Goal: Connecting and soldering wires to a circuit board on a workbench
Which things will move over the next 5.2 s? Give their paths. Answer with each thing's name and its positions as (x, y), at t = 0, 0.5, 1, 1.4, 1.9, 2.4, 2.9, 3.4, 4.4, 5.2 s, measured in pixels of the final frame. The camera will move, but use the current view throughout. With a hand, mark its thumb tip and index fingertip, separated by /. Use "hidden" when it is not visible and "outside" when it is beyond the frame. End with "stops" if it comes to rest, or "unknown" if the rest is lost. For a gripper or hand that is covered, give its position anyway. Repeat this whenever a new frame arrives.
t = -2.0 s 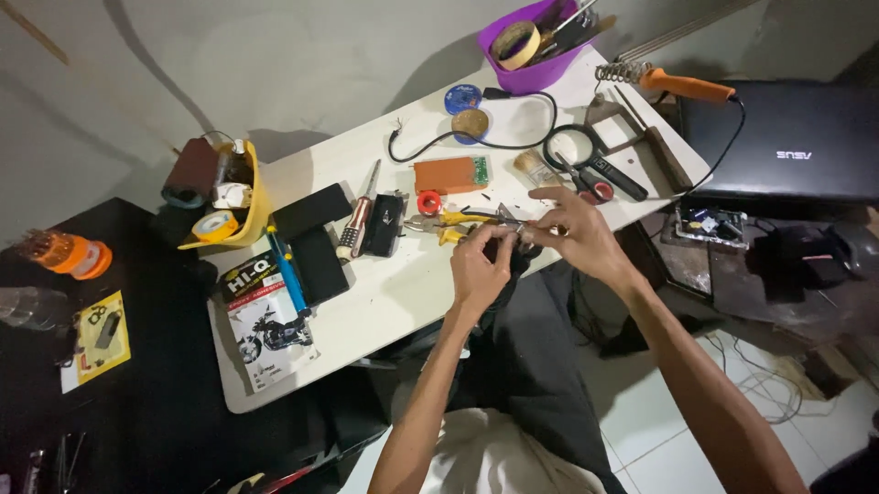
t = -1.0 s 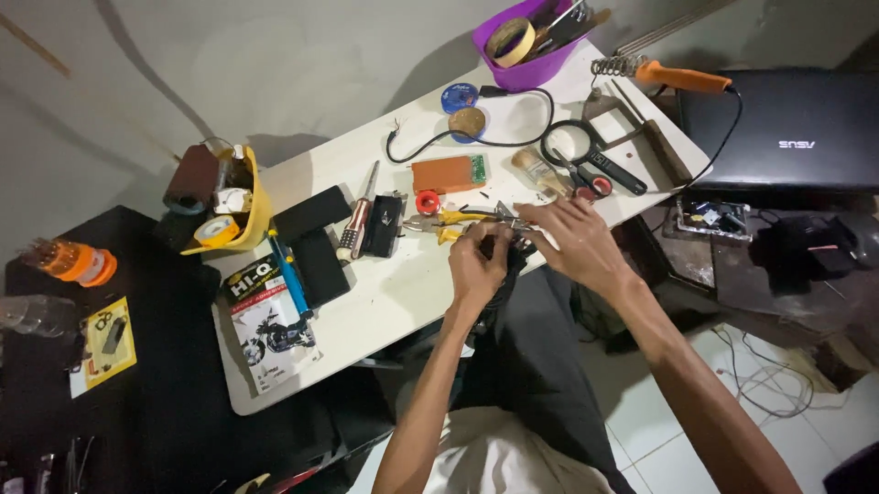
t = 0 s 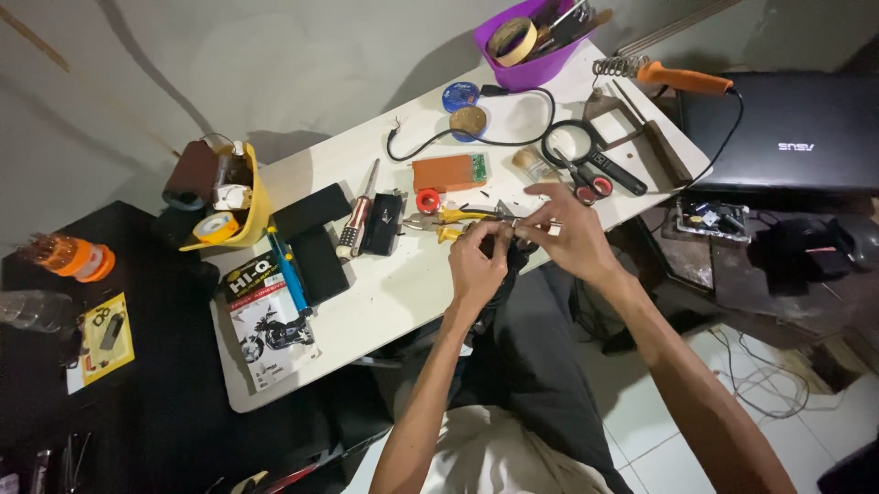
coiled black cable with stripped end: (519, 248) (526, 241) (527, 242) (514, 262) (503, 270) (576, 290) (594, 300) (588, 309) (580, 312) (579, 309)
left hand: (510, 229)/(508, 230) (512, 230)/(512, 227) (519, 226)/(519, 221) (517, 232)/(524, 231) (514, 245)/(517, 241) (596, 265)/(596, 260) (596, 269)/(603, 263) (598, 268)/(603, 286) (573, 283)/(590, 274) (589, 275)/(588, 272)
right hand: (519, 226)/(522, 217) (545, 231)/(546, 222) (535, 258)/(542, 238) (512, 269)/(517, 253) (506, 263)/(500, 247) (583, 273)/(580, 259) (601, 276)/(602, 269) (601, 279)/(598, 277) (593, 277)/(586, 272) (595, 275)/(590, 273)

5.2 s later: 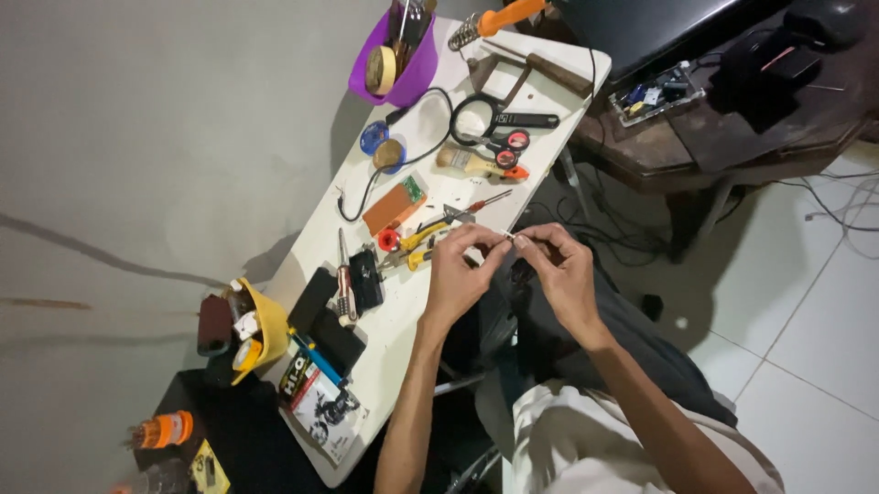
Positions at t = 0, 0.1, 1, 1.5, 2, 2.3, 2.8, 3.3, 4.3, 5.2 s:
left hand: (510, 242)/(508, 239) (509, 240)/(507, 244) (502, 235)/(507, 250) (496, 251)/(503, 243) (502, 247)/(502, 254) (500, 248)/(502, 246) (481, 239)/(488, 230) (506, 245)/(504, 247) (505, 247)/(501, 251) (495, 239)/(499, 255)
right hand: (519, 237)/(518, 236) (518, 240)/(517, 239) (511, 238)/(507, 236) (510, 240)/(508, 239) (505, 245)/(504, 241) (510, 254)/(511, 247) (516, 242)/(510, 242) (511, 248)/(509, 246) stops

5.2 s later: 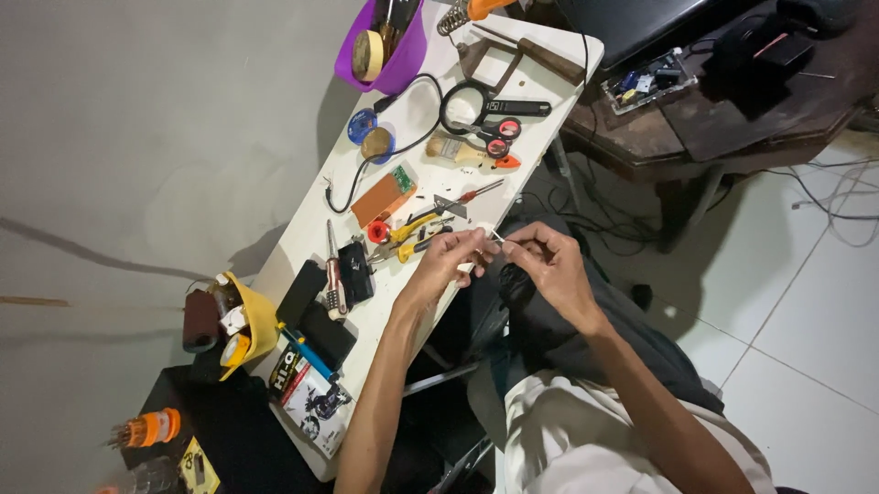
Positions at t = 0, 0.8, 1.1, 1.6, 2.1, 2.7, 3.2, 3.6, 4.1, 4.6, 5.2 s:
coiled black cable with stripped end: (515, 281) (518, 279) (517, 280) (518, 279) (514, 283) (503, 273) (505, 270) (503, 273) (495, 277) stops
left hand: (486, 235)/(491, 251) (486, 243)/(482, 230) (499, 243)/(496, 244) (492, 246)/(490, 233) (498, 246)/(496, 252) (489, 240)/(489, 250) (485, 240)/(484, 249) stops
right hand: (506, 246)/(503, 241) (507, 245)/(507, 244) (509, 248)/(509, 245) (513, 247)/(510, 243) (505, 253)/(506, 247) (490, 265)/(498, 242) (492, 262)/(497, 244) (492, 265)/(494, 246) (487, 265)/(487, 244) (500, 257)/(491, 249) (488, 267)/(490, 243)

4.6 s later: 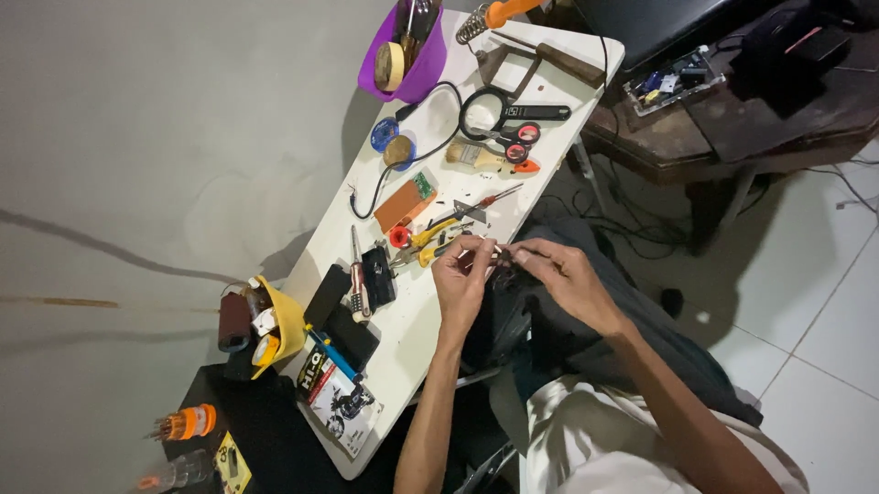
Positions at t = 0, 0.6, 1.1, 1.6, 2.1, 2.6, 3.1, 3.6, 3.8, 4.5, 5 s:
coiled black cable with stripped end: (510, 274) (513, 280) (514, 285) (515, 286) (528, 288) (530, 290) (523, 295) (531, 288) stops
left hand: (492, 240)/(494, 253) (498, 243)/(498, 254) (498, 249)/(500, 260) (500, 259)/(502, 256) (484, 248)/(497, 254) (505, 261)/(501, 262) (494, 264)/(495, 261) (490, 239)/(505, 255) (505, 251)/(506, 257) (477, 252)/(476, 251) (502, 242)/(504, 259)
right hand: (519, 258)/(510, 250) (507, 268)/(509, 244) (505, 270)/(508, 259) (507, 267)/(509, 257) (514, 262)/(515, 254) (512, 265)/(513, 258) (506, 267)/(505, 259) (517, 256)/(515, 249) stops

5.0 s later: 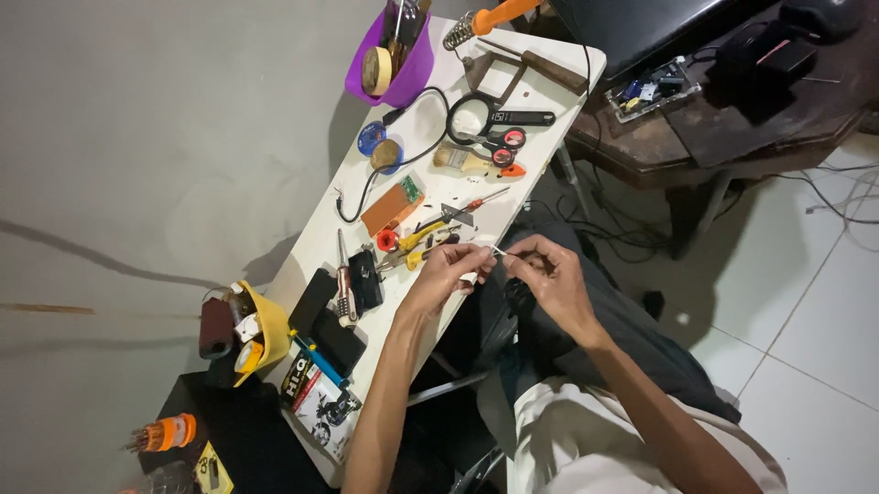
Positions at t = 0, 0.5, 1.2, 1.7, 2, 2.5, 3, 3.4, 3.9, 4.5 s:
left hand: (489, 246)/(491, 262) (493, 257)/(491, 256) (487, 252)/(489, 266) (493, 265)/(486, 258) (496, 246)/(497, 257) (504, 258)/(497, 246) (509, 245)/(504, 250) (511, 252)/(509, 252) (498, 268)/(501, 263) (492, 250)/(498, 262)

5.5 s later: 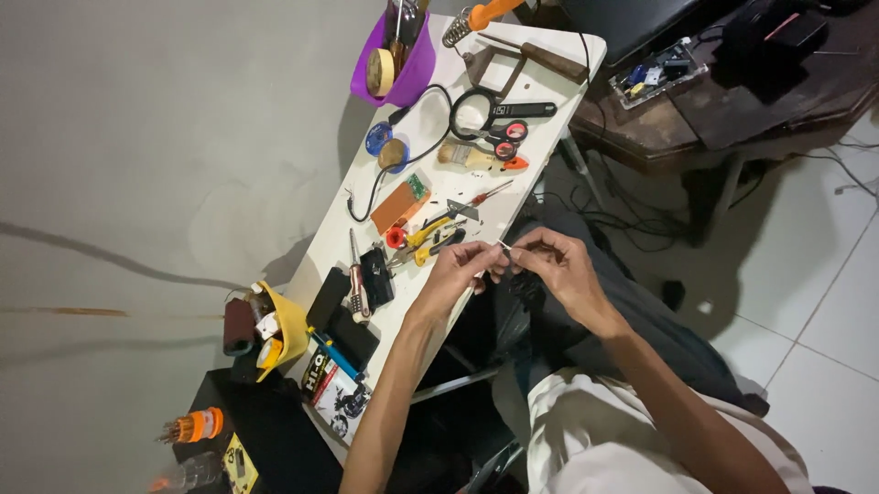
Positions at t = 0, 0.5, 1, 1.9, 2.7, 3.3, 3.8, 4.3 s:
left hand: (498, 245)/(504, 261) (503, 260)/(493, 245) (505, 248)/(505, 256) (505, 248)/(504, 254) (506, 248)/(504, 247) (507, 255)/(503, 246) (503, 251)/(502, 254) (504, 259)/(503, 253)

